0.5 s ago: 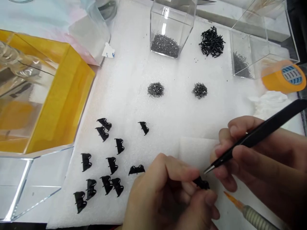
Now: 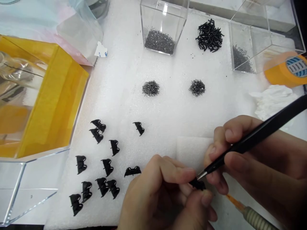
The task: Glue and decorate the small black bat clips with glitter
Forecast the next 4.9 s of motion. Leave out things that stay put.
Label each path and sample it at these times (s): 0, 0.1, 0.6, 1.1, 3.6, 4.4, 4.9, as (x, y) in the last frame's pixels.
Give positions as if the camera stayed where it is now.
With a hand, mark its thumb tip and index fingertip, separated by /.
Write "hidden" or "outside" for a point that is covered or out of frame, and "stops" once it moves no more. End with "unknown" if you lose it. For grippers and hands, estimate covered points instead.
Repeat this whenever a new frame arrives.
black tweezers: (254, 136) (254, 137) (254, 137) (255, 137) (210, 69) (221, 83) (257, 126)
left hand: (210, 189)/(191, 184) (210, 191)/(193, 186) (217, 192)/(192, 187) (209, 190)/(190, 187) unknown
right hand: (230, 160)/(221, 142) (229, 158)/(221, 142) (230, 158)/(225, 140) (236, 169)/(230, 152) (170, 83)/(182, 82) (202, 113)/(200, 99) (233, 156)/(220, 138)

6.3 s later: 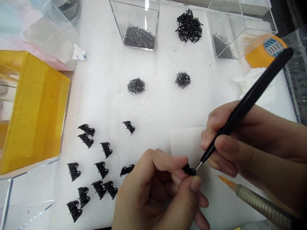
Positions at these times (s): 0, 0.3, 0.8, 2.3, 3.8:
black tweezers: (245, 105) (248, 105) (249, 105) (244, 112) outside
small black bat clip: (189, 170) (190, 171) (190, 171) (192, 172) (218, 113)
left hand: (195, 179)/(189, 167) (197, 183)/(195, 171) (199, 182)/(194, 171) (193, 185)/(195, 173) (174, 182)/(165, 145)
right hand: (224, 149)/(209, 129) (220, 146)/(208, 127) (222, 150)/(213, 130) (222, 152)/(214, 133) (243, 106)/(252, 97)

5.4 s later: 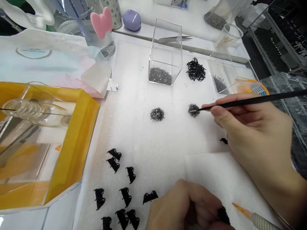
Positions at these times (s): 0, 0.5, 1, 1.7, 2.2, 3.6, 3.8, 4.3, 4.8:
black tweezers: (254, 100) (249, 128) (260, 149) (259, 150) (264, 152) (265, 159) (267, 160) (262, 159) (265, 162)
small black bat clip: hidden (208, 198) (212, 182) hidden hidden (212, 190) (214, 191) (215, 192) (216, 193)
right hand: (215, 110)/(219, 102) (222, 158)/(219, 154) (235, 167)/(233, 153) (228, 166)/(229, 154) (232, 165)/(224, 151) unknown

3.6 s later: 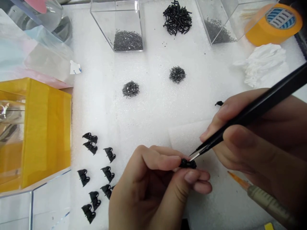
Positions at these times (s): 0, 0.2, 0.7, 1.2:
left hand: (188, 162)/(180, 174) (191, 163)/(184, 176) (192, 165)/(185, 179) (196, 181)/(184, 182)

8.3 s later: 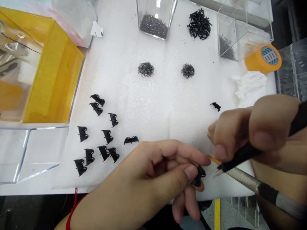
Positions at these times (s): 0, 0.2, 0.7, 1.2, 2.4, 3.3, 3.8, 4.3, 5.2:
black tweezers: hidden (270, 93) (245, 91) (236, 94) (235, 91) (229, 94) (228, 96) stops
small black bat clip: (199, 175) (198, 167) (184, 147) (186, 149) (187, 148) (188, 149) stops
left hand: (205, 171)/(215, 176) (197, 168)/(211, 147) (190, 151)/(198, 144) (191, 157)/(198, 145) (189, 158)/(193, 145) (189, 162)/(197, 149) (187, 158)/(195, 145) (186, 159)/(198, 150) (187, 157)/(200, 146)

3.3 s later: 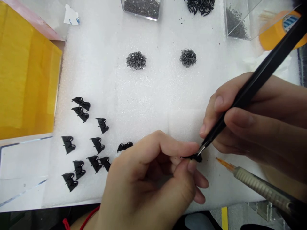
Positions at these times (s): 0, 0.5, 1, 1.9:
left hand: (196, 172)/(206, 159) (192, 166)/(202, 154) (191, 168)/(207, 161) (193, 166)/(209, 156)

